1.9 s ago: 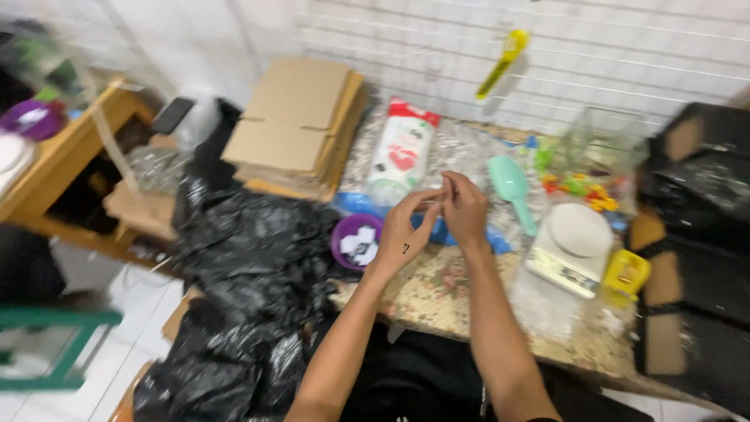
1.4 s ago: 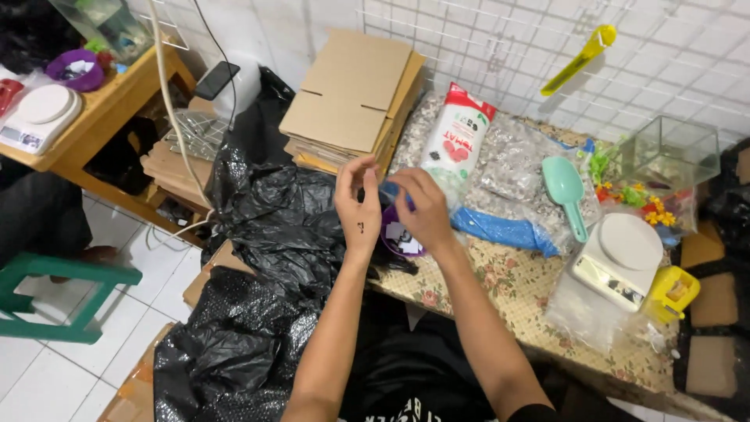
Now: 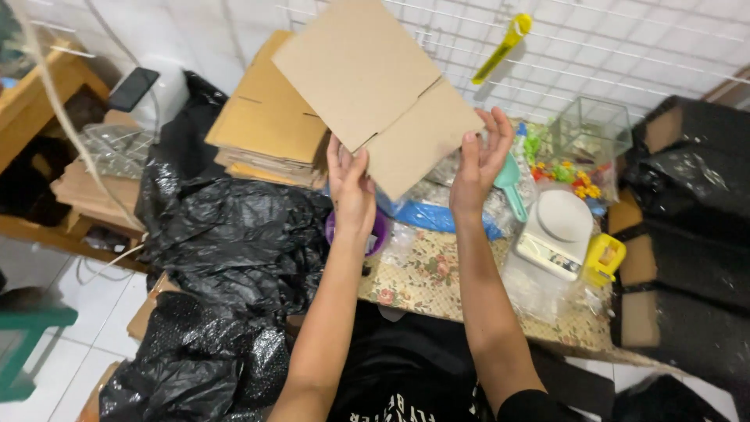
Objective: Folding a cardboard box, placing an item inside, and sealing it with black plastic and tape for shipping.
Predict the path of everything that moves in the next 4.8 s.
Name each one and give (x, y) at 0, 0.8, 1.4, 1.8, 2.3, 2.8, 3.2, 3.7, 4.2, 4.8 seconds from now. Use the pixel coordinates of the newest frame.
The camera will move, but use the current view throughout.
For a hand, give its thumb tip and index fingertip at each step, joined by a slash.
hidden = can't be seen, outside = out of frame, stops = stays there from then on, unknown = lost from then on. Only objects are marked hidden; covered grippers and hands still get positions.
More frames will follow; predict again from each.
brown cardboard box: (377, 96) (491, 127) (493, 143) (495, 151) (487, 160) (478, 165) (482, 168) (494, 152) (473, 125) (481, 128)
left hand: (364, 151)/(338, 132) (414, 123)/(408, 99) (419, 137)/(433, 130) (434, 151)/(432, 128) (462, 160)/(448, 112) (453, 160)/(439, 162) (440, 162)/(433, 159) (456, 155)/(426, 129) (466, 151)/(448, 110) (496, 183)/(489, 130)
right hand: (475, 131)/(500, 111) (567, 157)/(585, 148) (557, 154)/(556, 143) (555, 160)/(566, 158) (575, 168)/(536, 138) (531, 159)/(525, 156) (554, 157)/(550, 163) (544, 162)/(541, 165) (517, 162)/(523, 135) (522, 157)/(524, 136)

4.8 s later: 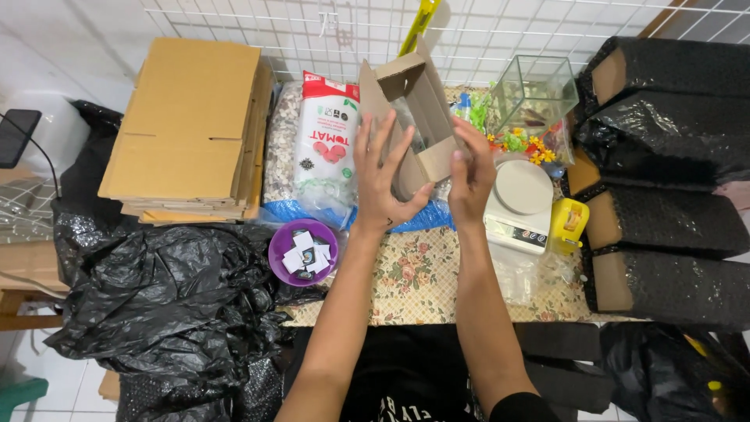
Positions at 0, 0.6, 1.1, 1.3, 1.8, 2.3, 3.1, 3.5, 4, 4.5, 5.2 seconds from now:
brown cardboard box: (410, 120) (414, 118) (419, 129) (416, 122) (432, 121) (435, 130) (446, 118) (455, 120) (453, 116) (428, 137) (430, 138)
left hand: (435, 185)/(414, 127) (440, 166)/(436, 130) (416, 162)/(385, 119) (402, 158)/(371, 124) (359, 141)/(369, 128) (396, 183)/(358, 111) (408, 173)/(436, 155) (382, 173)/(417, 166) (384, 163)/(380, 154) (404, 176)/(393, 169) (424, 107)/(457, 49)
right hand: (458, 149)/(455, 124) (459, 146)/(458, 119) (474, 161)/(447, 130) (453, 181)/(431, 130) (488, 146)/(515, 135) (513, 145)/(516, 125) (480, 140)/(510, 122) (483, 143)/(519, 122) (484, 130)/(524, 106) (468, 127)/(495, 94) (461, 127)/(487, 93)

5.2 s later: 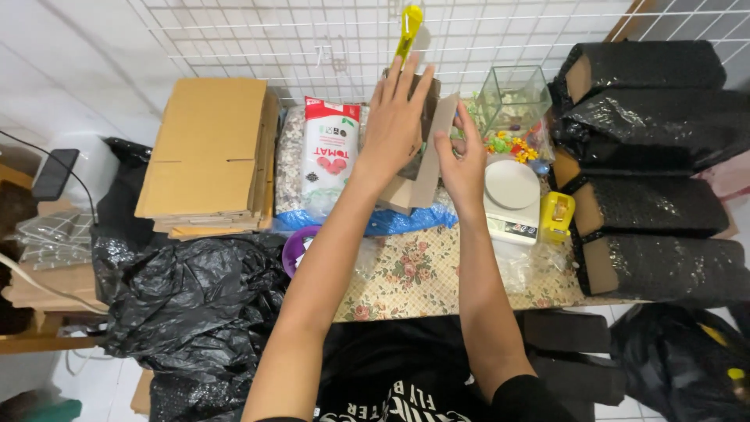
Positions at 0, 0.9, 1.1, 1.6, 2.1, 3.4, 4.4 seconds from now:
brown cardboard box: (416, 143) (390, 147) (387, 147) (388, 151) (384, 158) (393, 158) (392, 158)
left hand: (409, 117)/(431, 66) (383, 156)/(385, 135) (387, 165)/(388, 169) (384, 182)/(373, 200) (391, 209)/(373, 210) (378, 181)/(385, 171) (389, 187)/(395, 182)
right hand: (440, 131)/(461, 101) (414, 115)/(418, 83) (410, 113)/(410, 83) (415, 111)/(404, 88) (400, 114)/(394, 91) (404, 136)/(407, 139) (409, 130)/(405, 142)

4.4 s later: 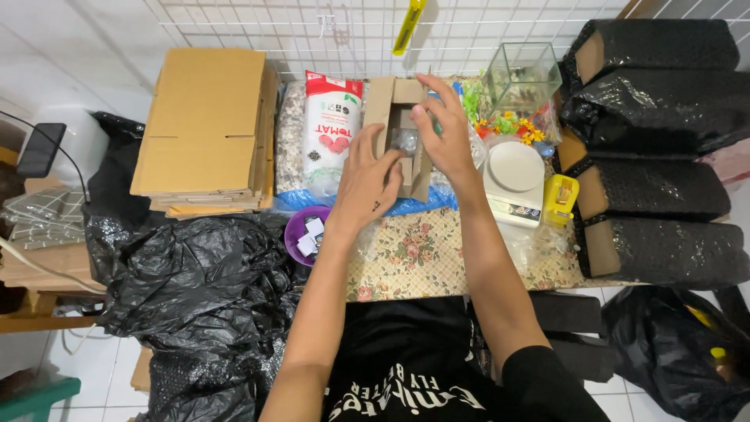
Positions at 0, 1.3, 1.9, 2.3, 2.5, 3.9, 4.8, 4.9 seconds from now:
brown cardboard box: (398, 136) (401, 138) (418, 118) (425, 136) (422, 137) (416, 149) (417, 156) (418, 156)
left hand: (395, 166)/(401, 161) (413, 173)/(393, 125) (427, 181)/(420, 127) (416, 176)/(401, 128) (420, 158)/(391, 112) (424, 122)/(407, 84) (416, 126)/(415, 97) (414, 127)/(415, 98)
right hand: (418, 107)/(412, 120) (401, 121)/(433, 94) (439, 114)/(452, 93) (439, 128)/(466, 94) (437, 128)/(464, 92) (423, 123)/(413, 90) (415, 127)/(414, 100) (415, 125)/(415, 101)

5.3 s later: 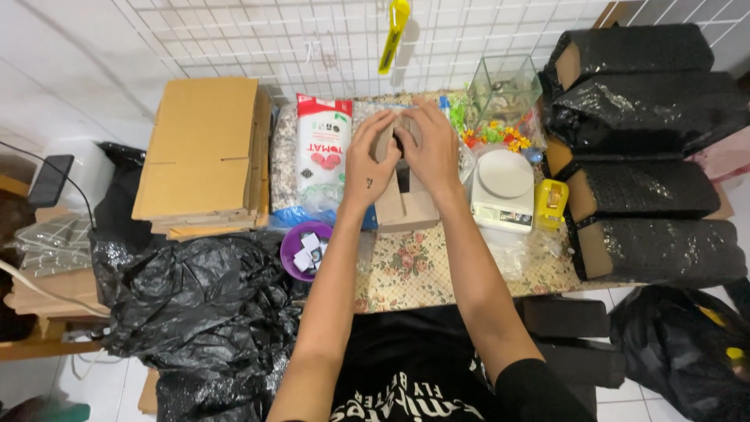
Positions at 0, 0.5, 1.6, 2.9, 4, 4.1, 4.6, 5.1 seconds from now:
brown cardboard box: (404, 170) (405, 171) (401, 170) (416, 121) (404, 164) (404, 164) (398, 159) (406, 168)
left hand: (393, 140)/(396, 112) (398, 145)/(399, 121) (368, 131)/(359, 104) (368, 129)/(352, 117) (376, 174)/(355, 140) (365, 168)/(357, 138) (328, 160)/(331, 161) (389, 166)/(396, 160)
right hand: (397, 128)/(403, 115) (408, 117)/(411, 112) (413, 145)/(418, 115) (395, 160)/(387, 128) (433, 174)/(458, 144) (440, 167)/(461, 146) (477, 156)/(473, 139) (432, 171)/(432, 156)

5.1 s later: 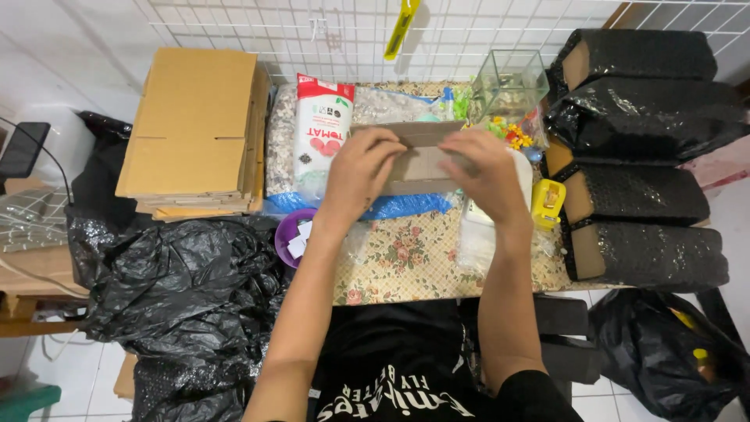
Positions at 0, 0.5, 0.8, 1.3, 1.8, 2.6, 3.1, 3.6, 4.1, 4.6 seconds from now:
brown cardboard box: (410, 158) (406, 169) (408, 166) (410, 161) (392, 136) (415, 99) (403, 103) stops
mint green plastic scoop: hidden hidden hidden hidden (457, 182) (462, 152) stops
crumpled black plastic bag: (187, 282) (187, 282) (187, 282) (187, 282) (187, 282) (187, 282) (187, 282) (187, 282) (187, 282) (204, 278)
left hand: (395, 155)/(403, 150) (395, 215)/(385, 133) (400, 208)/(384, 131) (372, 157)/(369, 136) (327, 129)/(331, 102) (355, 95)/(354, 77) (396, 152)/(393, 136) (354, 178)/(362, 166) (179, 256)/(174, 241) (205, 275)/(190, 252)
right hand: (439, 163)/(440, 148) (417, 219)/(427, 134) (418, 218)/(425, 135) (448, 168)/(462, 135) (459, 139)/(468, 107) (454, 159)/(474, 137) (405, 157)/(413, 132) (366, 176)/(363, 165) (225, 248)/(214, 242) (214, 271)/(195, 256)

